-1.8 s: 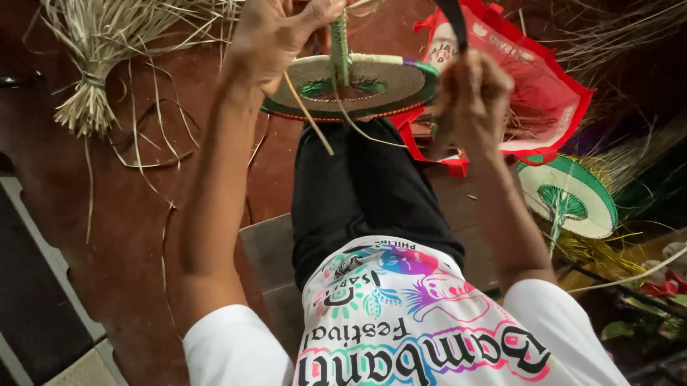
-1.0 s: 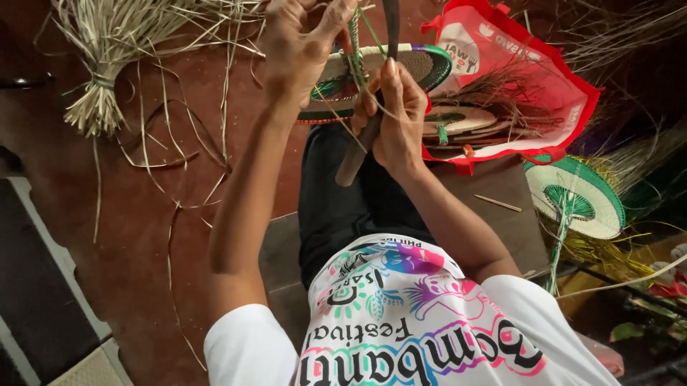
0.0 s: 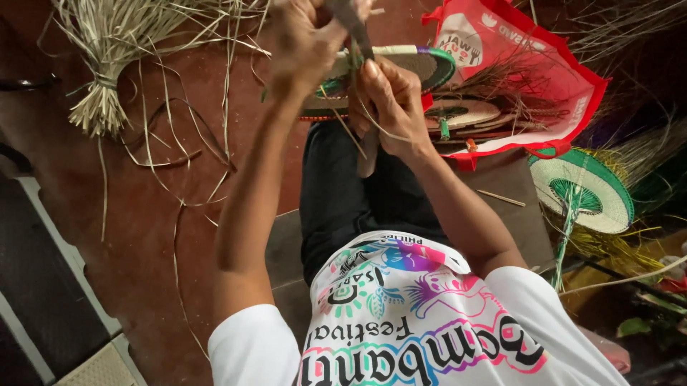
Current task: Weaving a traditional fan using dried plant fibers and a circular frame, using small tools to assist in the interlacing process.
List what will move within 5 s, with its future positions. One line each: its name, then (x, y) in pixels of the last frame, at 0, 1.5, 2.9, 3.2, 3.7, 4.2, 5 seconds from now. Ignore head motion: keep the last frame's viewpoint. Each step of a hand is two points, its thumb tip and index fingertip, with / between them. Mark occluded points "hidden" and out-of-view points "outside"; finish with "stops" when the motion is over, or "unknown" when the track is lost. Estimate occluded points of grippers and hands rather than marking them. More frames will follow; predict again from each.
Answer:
round woven fan with green, purple and orange trim: (354, 80) (351, 86) (358, 82) (363, 81) (391, 85) (384, 100) (378, 104)
long dark-bladed knife: (367, 70) (409, 65) (376, 155) (530, 59) (473, 62) (417, 82) (449, 73)
left hand: (365, 6)/(362, 13) outside/(380, 8) outside outside/(374, 0) (378, 35)/(378, 32) (394, 77)/(384, 74) (471, 158)/(463, 116)
right hand: (370, 70)/(370, 98) (387, 49)/(403, 56) (407, 156)/(415, 167) (518, 62)/(518, 64) (467, 90)/(482, 49) (371, 110)/(385, 77) (415, 133)/(413, 128)

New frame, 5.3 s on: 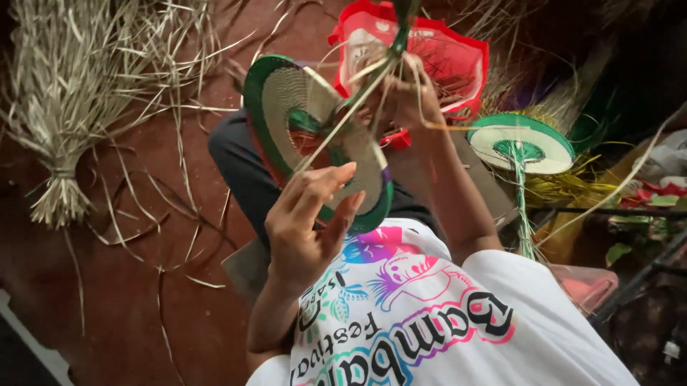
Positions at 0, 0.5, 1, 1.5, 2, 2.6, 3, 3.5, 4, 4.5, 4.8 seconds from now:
round woven fan with green, purple and orange trim: (319, 139) (348, 154) (320, 185) (318, 196) (297, 195) (301, 200) (304, 201) (301, 197) (306, 200) (296, 204) (306, 185)
long dark-bladed knife: (386, 91) (395, 93) (402, 94) (408, 95) (435, 117) (433, 126) (444, 152) (421, 153) (377, 142) (408, 167) (449, 172)
left hand: (361, 196)/(351, 168) (315, 144)/(303, 126) (303, 125)/(284, 122) (287, 141)/(277, 139) (275, 143)/(256, 136) (293, 143)/(277, 129) (318, 143)/(306, 129) (315, 120)/(314, 108) (362, 90)/(359, 85) (349, 128)/(334, 115) (292, 118)/(274, 82)
right hand: (392, 78)/(389, 78) (391, 60)/(379, 45) (367, 85)/(364, 81) (397, 104)/(389, 112) (445, 113)/(409, 127) (444, 117)/(412, 130) (454, 125)/(429, 138) (425, 159)/(426, 159) (377, 150)/(377, 135) (400, 175)/(406, 165) (439, 166)/(432, 165)

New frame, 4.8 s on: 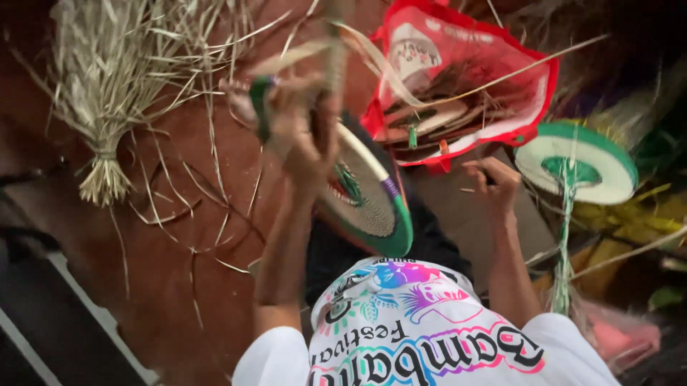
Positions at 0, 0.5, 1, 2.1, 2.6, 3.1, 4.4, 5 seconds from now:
round woven fan with green, purple and orange trim: (343, 177) (381, 196) (398, 193) (391, 183) (385, 190) (385, 190) (385, 190) (359, 245)
long dark-bladed knife: (483, 177) (514, 146) (520, 111) (509, 109) (519, 134) (493, 174) (491, 97) (486, 74)
left hand: (337, 110)/(322, 72) (394, 144)/(390, 123) (406, 142)/(399, 123) (391, 134)/(383, 114) (323, 209)/(316, 201) (414, 195)/(409, 182) (393, 187)/(390, 186) (352, 162)/(360, 147)
right hand: (473, 170)/(466, 168) (519, 132)/(492, 140) (479, 119)/(468, 122) (446, 112)/(451, 109) (464, 127)/(468, 120) (504, 155)/(488, 165) (464, 106)/(478, 107) (447, 81)/(473, 81)

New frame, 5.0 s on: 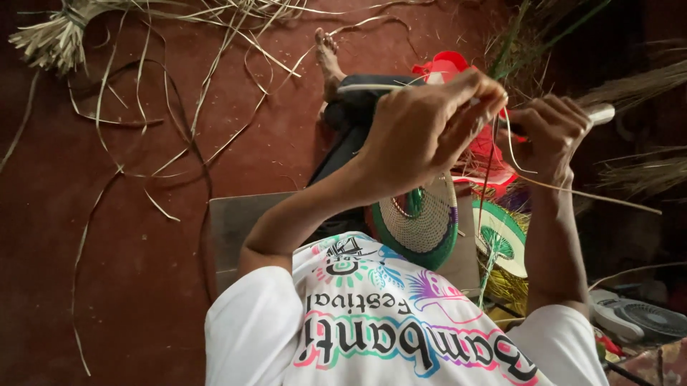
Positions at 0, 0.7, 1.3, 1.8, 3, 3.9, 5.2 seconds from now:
round woven fan with green, purple and orange trim: (413, 198) (415, 173) (415, 173) (415, 173) (415, 173) (415, 173) (432, 183)
long dark-bladed knife: (526, 125) (513, 119) (525, 146) (523, 141) (519, 118) (537, 150) (537, 142)
left hand: (491, 106)/(490, 102) (510, 164)/(519, 154) (457, 162)/(452, 157) (458, 151)/(447, 146) (484, 173)/(492, 165) (435, 161)/(431, 134) (484, 120)/(491, 98)
right hand: (497, 116)/(510, 128) (494, 119)/(515, 124) (504, 149)/(515, 145) (502, 138)/(513, 140) (481, 128)/(532, 112) (510, 148)/(554, 140) (503, 136)/(553, 139)

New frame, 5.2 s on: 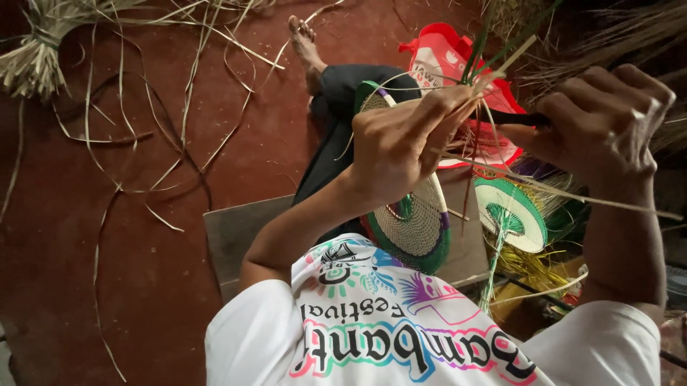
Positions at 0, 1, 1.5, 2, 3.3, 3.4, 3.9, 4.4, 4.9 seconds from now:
round woven fan with green, purple and orange trim: (406, 191) (410, 178) (378, 195) (441, 171) (423, 190) (423, 190) (420, 192) (424, 193) (432, 181)
long dark-bladed knife: (531, 119) (580, 123) (619, 226) (569, 192) (502, 142) (503, 141) (477, 137) (478, 145) (550, 90)
left hand: (464, 109)/(469, 85) (325, 116)/(342, 125) (454, 65)/(451, 65) outside (483, 143)/(488, 133) (485, 141)/(490, 132) (479, 140)/(483, 134) (483, 137)/(487, 135) (449, 145)/(455, 163)
right hand: (494, 115)/(549, 113) (496, 158)/(535, 141) (624, 227)/(585, 223) (576, 177)/(580, 171) (470, 170)/(471, 157) (463, 177)/(470, 155) (489, 153)/(469, 157) (473, 164)/(448, 174) (543, 96)/(541, 113)

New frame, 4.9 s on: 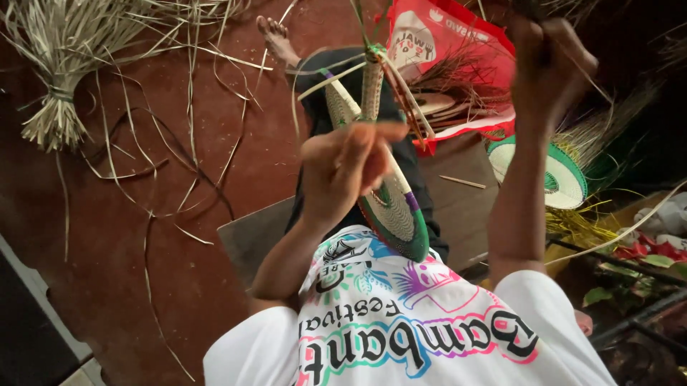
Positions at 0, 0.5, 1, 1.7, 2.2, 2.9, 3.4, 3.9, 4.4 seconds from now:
round woven fan with green, purple and orange trim: (378, 177) (378, 177) (381, 172) (377, 170) (368, 168) (327, 164) (306, 175) (312, 170) (314, 170)
long dark-bladed knife: (534, 27) (477, 91) (439, 191) (430, 208) hidden hidden hidden hidden hidden
small thin wooden stick: (463, 182) (463, 182) (463, 182) (463, 182) (471, 176) (446, 161) hidden hidden hidden
left hand: (372, 142)/(393, 155) (382, 80)/(386, 29) (383, 25)/outside (361, 48)/(359, 25) (329, 45)/(336, 27) (288, 51)/(288, 37) (274, 77)/(272, 65) stops
right hand: (528, 36)/(528, 57) (484, 100)/(483, 99) (444, 173)/(441, 174) (433, 205)/(436, 197) (438, 187)/(442, 175) (456, 160)/(455, 156) (388, 119)/(386, 104) (307, 109)/(292, 90) (300, 108)/(287, 87)

